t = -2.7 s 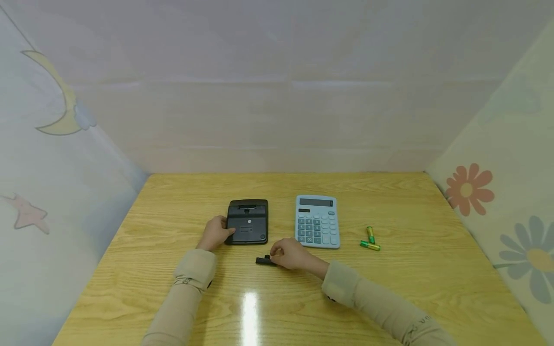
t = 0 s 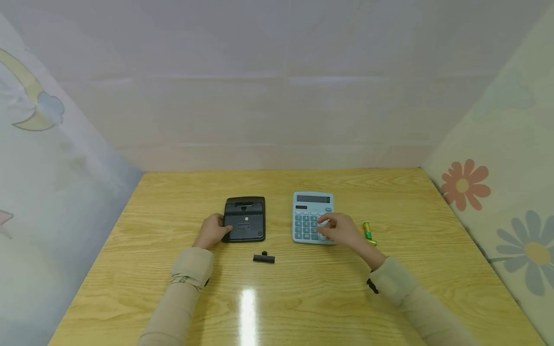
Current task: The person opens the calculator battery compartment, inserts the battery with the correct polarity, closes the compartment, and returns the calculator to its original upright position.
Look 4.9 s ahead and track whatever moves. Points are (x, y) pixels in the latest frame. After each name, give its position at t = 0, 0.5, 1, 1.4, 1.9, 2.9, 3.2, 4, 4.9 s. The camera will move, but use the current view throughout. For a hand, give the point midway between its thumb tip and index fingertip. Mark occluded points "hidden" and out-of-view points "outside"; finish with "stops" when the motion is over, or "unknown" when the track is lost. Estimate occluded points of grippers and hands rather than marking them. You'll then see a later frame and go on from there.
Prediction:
green and yellow battery: (367, 231) (367, 231) (367, 231) (367, 231) (366, 231) (366, 229) (366, 228) (355, 219) (332, 214)
right hand: (323, 227) (339, 224) (360, 222) (370, 224) (373, 227) (371, 226) (372, 221) (360, 213) (338, 209)

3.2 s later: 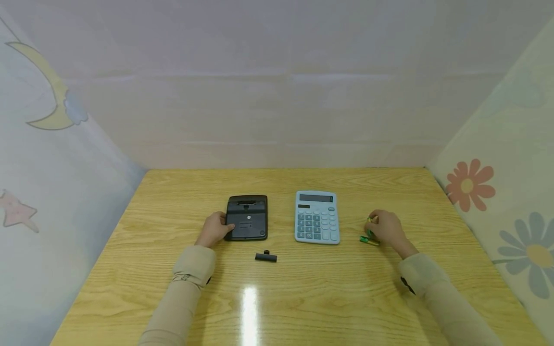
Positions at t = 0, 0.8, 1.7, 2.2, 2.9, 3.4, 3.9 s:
green and yellow battery: (370, 228) (358, 218) (335, 213) (325, 211) (310, 209) (303, 209) (297, 207)
right hand: (376, 221) (363, 213) (341, 209) (329, 207) (314, 203) (307, 204) (300, 203)

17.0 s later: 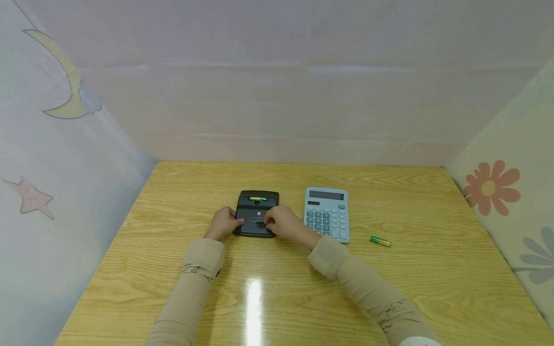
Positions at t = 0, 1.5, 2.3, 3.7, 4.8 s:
black battery cover: (264, 224) (258, 202) stops
right hand: (270, 225) (263, 199) (262, 201) (261, 208) (275, 206)

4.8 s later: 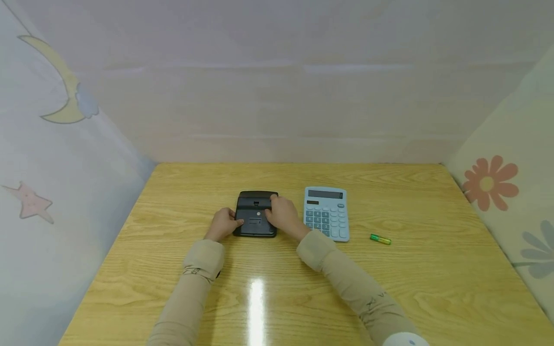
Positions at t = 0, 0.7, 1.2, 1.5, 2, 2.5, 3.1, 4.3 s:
left hand: (244, 220) (244, 218) (244, 218) (244, 217) (247, 215) (253, 216) (257, 216) (252, 204)
right hand: (274, 206) (276, 213) (279, 210) (277, 203) (277, 199) (275, 196) (270, 193) (262, 193)

